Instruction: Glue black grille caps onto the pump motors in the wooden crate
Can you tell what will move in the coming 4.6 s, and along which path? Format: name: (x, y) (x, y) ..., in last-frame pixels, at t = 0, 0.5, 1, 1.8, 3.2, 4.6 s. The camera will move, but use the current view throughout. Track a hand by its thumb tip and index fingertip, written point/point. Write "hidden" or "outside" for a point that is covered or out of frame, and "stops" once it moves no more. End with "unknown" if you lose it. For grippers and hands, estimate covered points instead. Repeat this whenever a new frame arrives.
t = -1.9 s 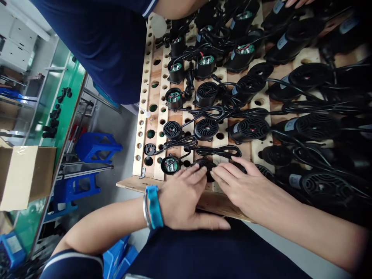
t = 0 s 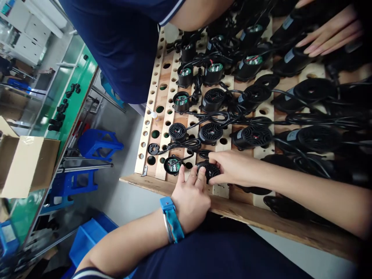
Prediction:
left hand: (207, 188)/(206, 178) (207, 191)/(206, 178) (208, 193)/(207, 183) (214, 198)/(211, 192) (156, 198)/(158, 177) (182, 138)/(191, 123)
right hand: (211, 179)/(216, 167) (208, 181)/(211, 166) (203, 169)/(217, 169) (201, 169)/(219, 172) (204, 177)/(213, 178) (206, 174)/(206, 173)

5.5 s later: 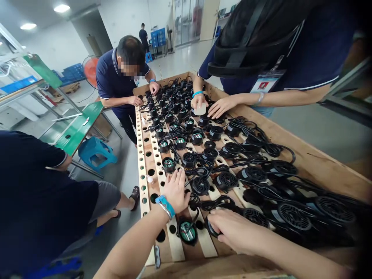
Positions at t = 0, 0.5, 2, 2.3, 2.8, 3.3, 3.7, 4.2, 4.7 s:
black round grille cap: hidden (157, 218) (180, 261) (176, 239) (170, 234) (163, 218) (151, 238) (159, 233) (174, 246)
left hand: (189, 193)/(184, 170) (166, 247)/(160, 211) (179, 273)/(186, 247) (179, 263)/(175, 224) (178, 250)/(174, 220) (163, 222)/(159, 218) (151, 252)/(154, 225) (163, 241)/(166, 221) (182, 261)/(176, 233)
right hand: (225, 233)/(218, 232) (209, 234)/(213, 238) (180, 267)/(170, 238) (183, 269)/(179, 224) (172, 242)/(169, 224) (177, 209)/(172, 200) (195, 213)/(193, 214) (197, 225)/(201, 225) (200, 229)/(211, 228)

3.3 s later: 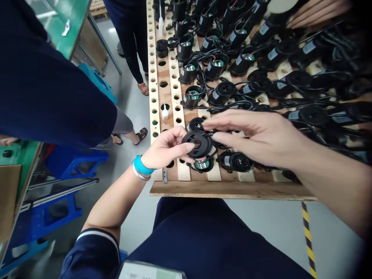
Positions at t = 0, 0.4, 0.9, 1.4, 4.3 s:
black round grille cap: (196, 144) (173, 163) (178, 160) (189, 171) (194, 187)
small white glue bottle: (165, 113) (165, 113) (165, 113) (165, 113) (199, 135)
left hand: (199, 146)/(184, 145) (175, 174)/(174, 152) (184, 167)/(186, 150) (196, 181)/(192, 161) (201, 198)/(187, 175)
right hand: (216, 136)/(205, 127) (219, 146)/(210, 148) (217, 156)/(217, 157) (221, 160)/(229, 160) (196, 143)/(206, 141)

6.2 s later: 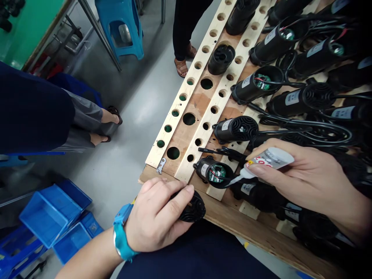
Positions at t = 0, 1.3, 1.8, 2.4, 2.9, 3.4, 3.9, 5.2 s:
black round grille cap: (191, 205) (185, 201) (184, 201) (186, 203) (161, 202) (153, 189) (207, 171) (221, 172)
small white glue bottle: (267, 162) (264, 159) (263, 159) (295, 155) (199, 93) (196, 92) (199, 92) (199, 92)
left hand: (193, 219)/(193, 189) (184, 208)/(194, 184) (183, 207)/(194, 183) (187, 209)/(193, 186) (166, 211)/(166, 183) (156, 199)/(163, 171) (206, 189)/(214, 163) (214, 184)/(222, 165)
right hand: (244, 164)/(250, 168) (273, 158)/(269, 166) (275, 161)/(274, 169) (353, 156)/(304, 156) (192, 100)/(195, 94) (200, 110)/(208, 87) (246, 179)/(236, 182) (240, 169)/(239, 179)

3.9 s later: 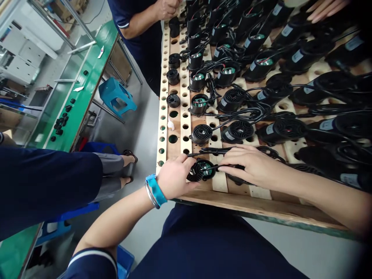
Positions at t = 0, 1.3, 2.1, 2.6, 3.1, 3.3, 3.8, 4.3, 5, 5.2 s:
black round grille cap: (195, 171) (207, 169) (209, 166) (208, 167) (208, 169) (209, 169) (207, 170) stops
left hand: (200, 185)/(196, 164) (207, 180)/(205, 164) (217, 178)/(211, 157) (211, 180)/(209, 162) (208, 182)/(205, 169) (209, 182)/(205, 168) (216, 184)/(210, 163) (206, 179)/(199, 165) (205, 177)/(199, 163) (205, 177)/(201, 162)
right hand: (219, 167)/(223, 172) (218, 162)/(226, 170) (217, 162)/(226, 169) (217, 163)/(225, 168) (217, 162)/(225, 169) (216, 164)/(225, 170) (233, 183)/(220, 180) (234, 183)/(212, 176) (242, 179)/(218, 177) (233, 182)/(209, 178)

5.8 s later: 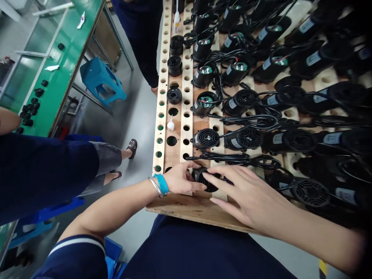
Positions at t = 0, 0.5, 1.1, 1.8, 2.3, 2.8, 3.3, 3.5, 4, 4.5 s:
left hand: (209, 189)/(202, 170) (209, 187)/(202, 170) (211, 177)/(199, 168) (210, 176)/(198, 168) (209, 177)/(199, 168) (210, 177)/(200, 169) (217, 175)/(201, 169) (216, 174)/(201, 169) (219, 175)/(202, 169) (177, 136)/(163, 124)
right hand: (215, 189)/(205, 175) (209, 186)/(210, 174) (208, 187)/(210, 170) (250, 146)/(249, 133) (216, 151)/(206, 137) (218, 218)/(213, 188) (208, 216)/(213, 188) (211, 217)/(213, 189) (201, 216)/(206, 193) (224, 200)/(219, 174)

